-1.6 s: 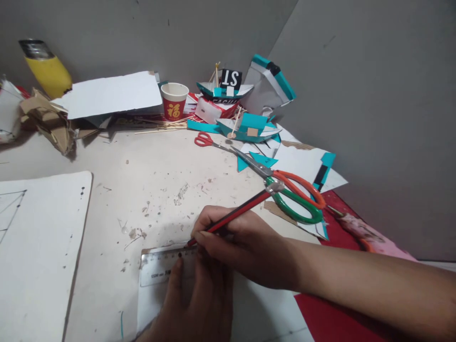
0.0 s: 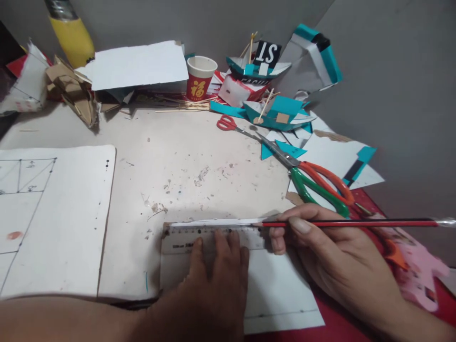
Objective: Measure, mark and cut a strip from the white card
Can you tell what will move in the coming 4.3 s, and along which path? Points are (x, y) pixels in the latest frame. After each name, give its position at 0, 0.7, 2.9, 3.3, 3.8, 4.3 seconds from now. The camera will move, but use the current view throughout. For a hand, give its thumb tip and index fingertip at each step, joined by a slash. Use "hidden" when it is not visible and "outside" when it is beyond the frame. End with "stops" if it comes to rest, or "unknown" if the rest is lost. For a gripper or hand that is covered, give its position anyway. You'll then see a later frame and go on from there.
red and black pencil: (349, 223) (354, 227) (418, 207) (332, 200) (273, 198) (264, 194)
clear plastic ruler: (232, 237) (237, 237) hidden (224, 237) (206, 241) (206, 242)
left hand: (236, 291)/(246, 250) (260, 327)/(245, 253) unknown
right hand: (287, 218)/(279, 226) (291, 218)/(282, 222) (348, 196)/(333, 200) (256, 215)/(254, 219) (226, 217)/(225, 226) (221, 218)/(220, 223)

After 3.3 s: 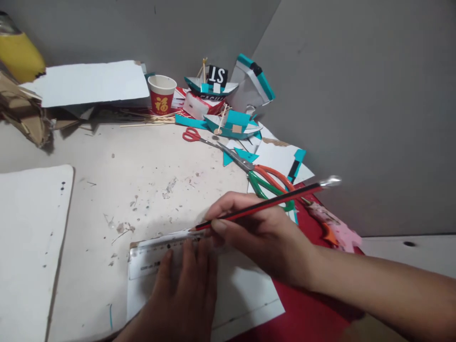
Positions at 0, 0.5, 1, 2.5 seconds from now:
red and black pencil: (265, 204) (226, 206) (220, 203) (252, 269)
clear plastic ruler: (196, 248) (179, 256) (179, 256) (203, 245)
left hand: (202, 294)/(214, 259) (205, 295)/(213, 258) (206, 295)/(214, 258) outside/(213, 259)
right hand: (212, 225)/(211, 229) (189, 230)/(188, 239) (186, 231)/(185, 237) (236, 255)/(214, 245)

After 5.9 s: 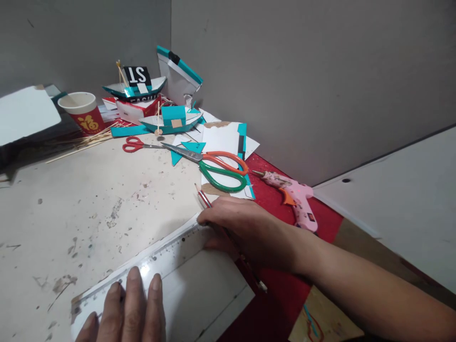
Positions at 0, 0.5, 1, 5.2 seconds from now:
red and black pencil: (231, 239) (230, 238) (231, 231) (228, 182)
right hand: (207, 242)/(202, 231) (206, 242)/(202, 232) (162, 262)/(148, 270) (198, 214)/(213, 227)

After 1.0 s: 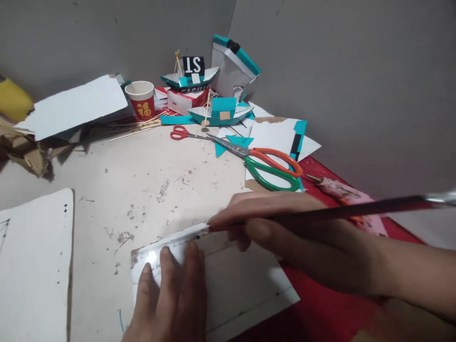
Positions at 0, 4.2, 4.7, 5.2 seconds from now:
red and black pencil: (328, 214) (295, 174) (312, 176) (340, 232)
right hand: (236, 231)/(213, 237) (251, 202)/(267, 217) (263, 199)/(277, 215) (275, 216)/(258, 209)

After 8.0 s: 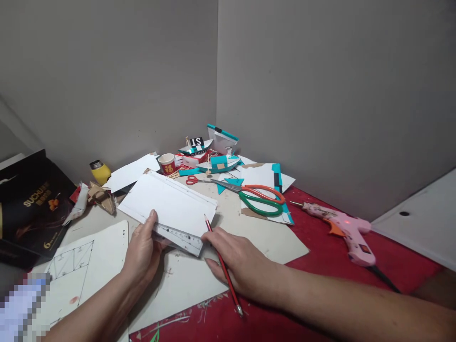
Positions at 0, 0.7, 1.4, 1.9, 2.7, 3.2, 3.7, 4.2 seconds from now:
red and black pencil: (222, 266) (260, 238) (282, 234) (278, 258) (280, 262) (277, 261) (275, 263) (271, 265)
clear plastic ruler: (184, 240) (202, 227) (221, 252) (222, 264) stops
white card with pencil lines: (170, 209) (210, 275) stops
left hand: (157, 212)/(161, 210) (165, 226)/(159, 202) (191, 257)/(195, 254) (190, 256)/(195, 249) (189, 255)/(194, 250) (191, 256)/(195, 251) (189, 251)/(195, 251) (188, 252)/(193, 251)
right hand: (211, 262)/(202, 247) (235, 239)/(222, 225) (247, 237)/(232, 232) (245, 260)/(230, 258) (249, 259)/(239, 267) (250, 259)/(241, 266) stops

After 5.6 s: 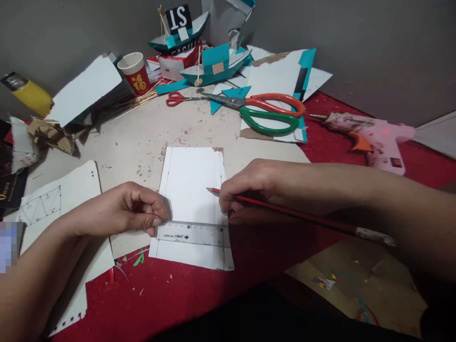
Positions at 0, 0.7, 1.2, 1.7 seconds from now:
red and black pencil: (296, 213) (280, 210) (277, 211) (275, 203)
clear plastic ruler: (203, 235) (206, 232) (212, 232) (207, 231)
right hand: (233, 215)/(234, 222) (236, 215)/(237, 217) (243, 213)/(253, 216) (236, 209)/(243, 211)

